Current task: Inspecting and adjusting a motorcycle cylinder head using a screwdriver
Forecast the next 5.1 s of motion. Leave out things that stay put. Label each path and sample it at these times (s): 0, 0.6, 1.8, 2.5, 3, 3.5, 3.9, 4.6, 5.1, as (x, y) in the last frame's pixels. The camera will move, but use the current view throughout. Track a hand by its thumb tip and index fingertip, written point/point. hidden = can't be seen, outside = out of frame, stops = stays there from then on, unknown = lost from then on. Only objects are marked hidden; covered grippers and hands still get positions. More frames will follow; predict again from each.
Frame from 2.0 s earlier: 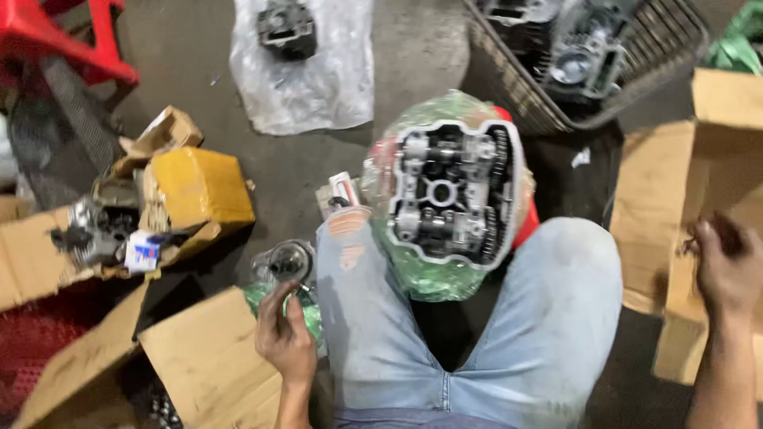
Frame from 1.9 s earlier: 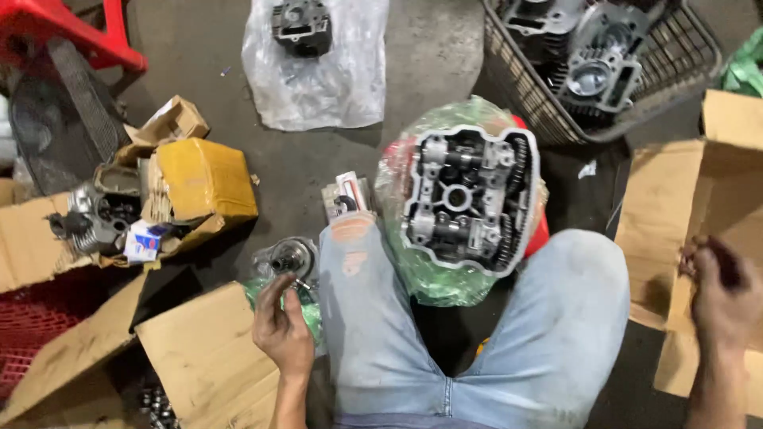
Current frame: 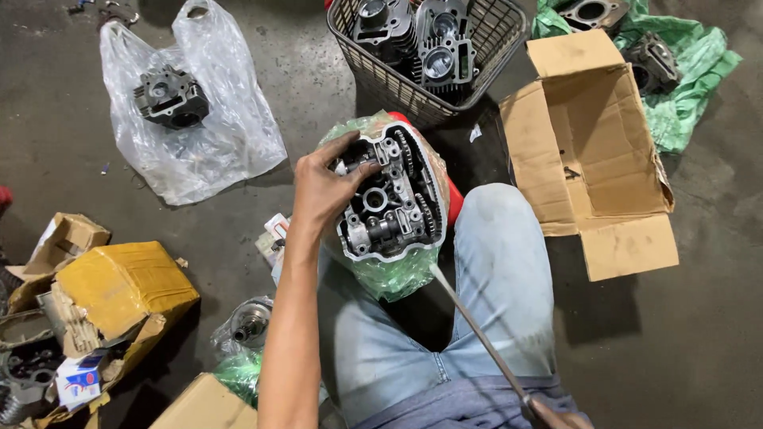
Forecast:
twin-cam cylinder head on green plastic: (386, 197) (391, 193) (379, 203) (382, 212) (380, 214) (385, 216) (384, 216) (382, 214) (391, 201)
long flathead screwdriver: (501, 363) (494, 338) (427, 68) (521, 198) (565, 210) (571, 189) (564, 179) (575, 153) (442, 316)
left hand: (376, 170)/(357, 133) (351, 148)/(358, 132) (385, 294)/(356, 275) (325, 208)/(318, 188) (322, 208)/(310, 197) (329, 209)/(322, 195) (326, 210)/(320, 194) (323, 208)/(314, 195) (410, 384)/(380, 327)
right hand: (537, 406)/(538, 425) (528, 409)/(523, 362) (434, 143)/(402, 108) (508, 262)/(496, 221) (626, 227)/(596, 204) (628, 198)/(602, 175) (631, 177)/(580, 160) (625, 171)/(609, 145) (396, 373)/(387, 366)

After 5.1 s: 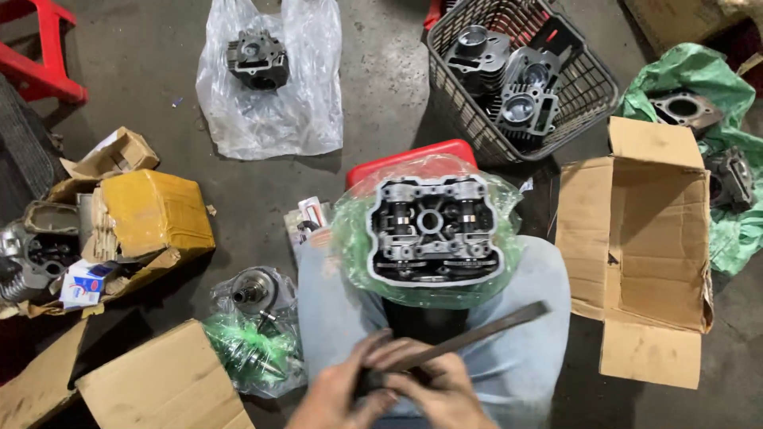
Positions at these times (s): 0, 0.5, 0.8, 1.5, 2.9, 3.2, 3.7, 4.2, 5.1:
long flathead screwdriver: (447, 346) (267, 288) (269, 274) (270, 270) (273, 268) (274, 266) (266, 261) (270, 265) (273, 262)
left hand: (395, 398)/(383, 334) (226, 331)/(226, 298) (224, 308)/(228, 279) (228, 300)/(234, 275) (233, 294)/(240, 271) (232, 291)/(242, 267) (231, 285)/(239, 271) (231, 288)/(241, 276) (236, 283)/(245, 271)
right hand: (388, 383)/(381, 372) (310, 311)/(301, 305) (386, 351)/(379, 350) (387, 361)/(381, 357) (405, 352)/(399, 341) (420, 289)/(413, 280) (414, 277)/(408, 286) stops

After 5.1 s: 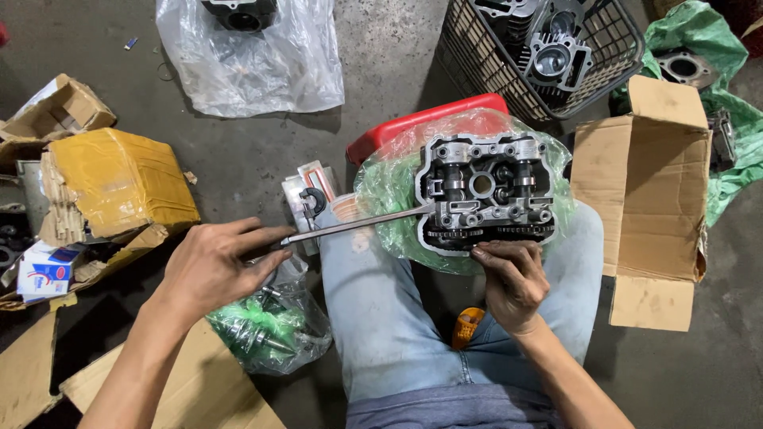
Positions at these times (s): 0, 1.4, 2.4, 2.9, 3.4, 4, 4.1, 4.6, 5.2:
long flathead screwdriver: (322, 231) (323, 248) (452, 192) (481, 225) (612, 160) (542, 283) (571, 286) (624, 270) hidden
silver camshaft holder bracket: (490, 213) (490, 213) (484, 217) (485, 215) (588, 249) (630, 243) (630, 243) hidden hidden
left hand: (284, 255)/(291, 241) (284, 271)/(289, 248) (460, 231)/(468, 203) (459, 235)/(487, 208) (611, 236)/(612, 206) (533, 321)/(533, 315) (566, 330)/(566, 311) (546, 217)/(590, 188) (466, 169)/(474, 142)
right hand: (476, 249)/(471, 256) (474, 253)/(474, 255) (537, 231)/(535, 217) (540, 226)/(546, 206) (665, 244)/(646, 246) (611, 248)/(598, 266) (644, 257)/(645, 251) (593, 319)/(606, 283) (528, 323)/(521, 331)

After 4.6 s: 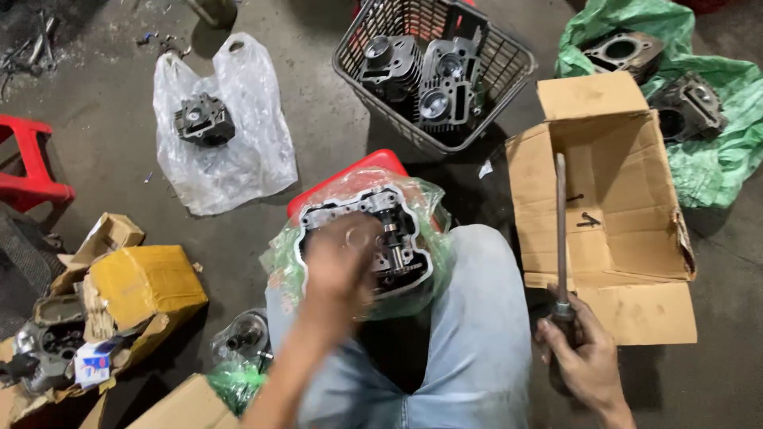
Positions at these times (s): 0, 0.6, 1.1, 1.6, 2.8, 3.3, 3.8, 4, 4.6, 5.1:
long flathead screwdriver: (561, 268) hidden hidden hidden hidden hidden hidden (512, 317) (483, 271) (484, 271)
left hand: (367, 260)/(379, 227) (329, 227)/(324, 203) (323, 222)/(319, 202) (320, 216)/(315, 198) (324, 225)/(323, 196) (321, 223)/(319, 204) (316, 230)/(313, 205) (319, 226)/(316, 203) stops
right hand: (540, 331)/(549, 286) (532, 340)/(530, 350) (378, 204)/(378, 180) (374, 197)/(374, 180) (544, 354)/(549, 336) unknown

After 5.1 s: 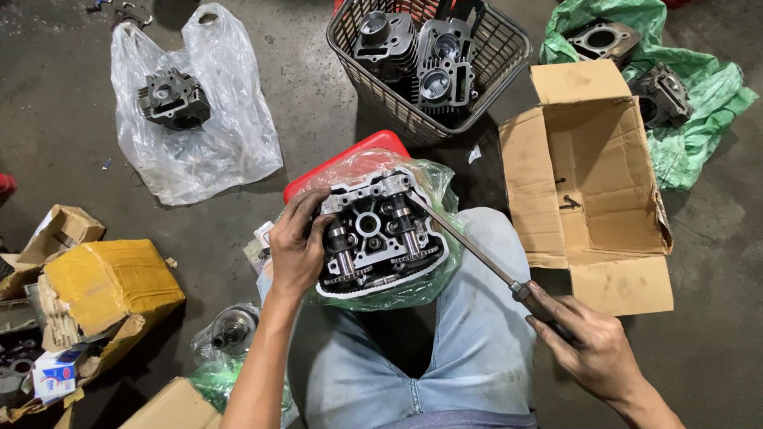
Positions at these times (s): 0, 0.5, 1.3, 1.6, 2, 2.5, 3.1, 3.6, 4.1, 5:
long flathead screwdriver: (492, 266) (492, 264) (299, 339) (296, 317) (296, 319) (298, 315) (325, 363) (490, 276) (467, 245) (466, 239)
left hand: (328, 216)/(327, 193) (327, 216)/(325, 191) (321, 388)/(324, 359) (299, 384)/(283, 366) (288, 384)/(276, 360) (289, 382)/(278, 357) outside/(309, 402) (359, 305)/(355, 279) (322, 216)/(321, 189) (324, 215)/(317, 194)
right hand: (536, 328)/(531, 286) (534, 322)/(528, 284) (378, 334)/(368, 321) (408, 177)/(420, 153) (427, 188)/(431, 164) (447, 227)/(439, 204) (449, 308)/(439, 288) (503, 330)/(500, 284) (503, 292)/(475, 251) (493, 269)/(473, 248)

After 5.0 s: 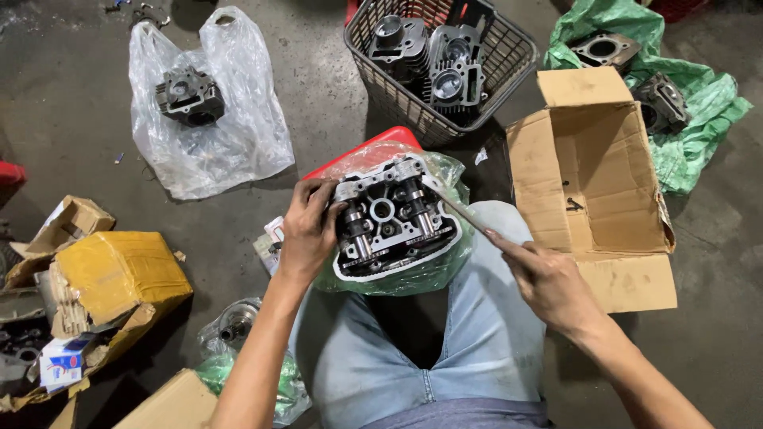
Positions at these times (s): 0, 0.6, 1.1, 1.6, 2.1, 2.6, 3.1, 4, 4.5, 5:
long flathead screwdriver: (483, 230) (371, 307) (312, 324) (307, 314) (308, 312) (325, 353) (526, 229) (488, 223) (494, 228) (422, 284)
left hand: (345, 202)/(339, 181) (343, 362)/(333, 325) (309, 391)/(293, 367) (299, 383)/(282, 355) (304, 384)/(288, 356) (300, 417)/(314, 406) (341, 235)/(324, 199) (346, 202)/(344, 183) (344, 205)/(341, 184) (334, 208)/(334, 181)
right hand: (509, 259)/(490, 239) (375, 344)/(379, 336) (378, 286)/(370, 277) (400, 284)/(400, 299) (407, 268)/(402, 291) (399, 332)/(390, 325) (540, 265)/(540, 227) (505, 243)/(496, 231) (515, 249)/(505, 233) (440, 321)/(429, 303)

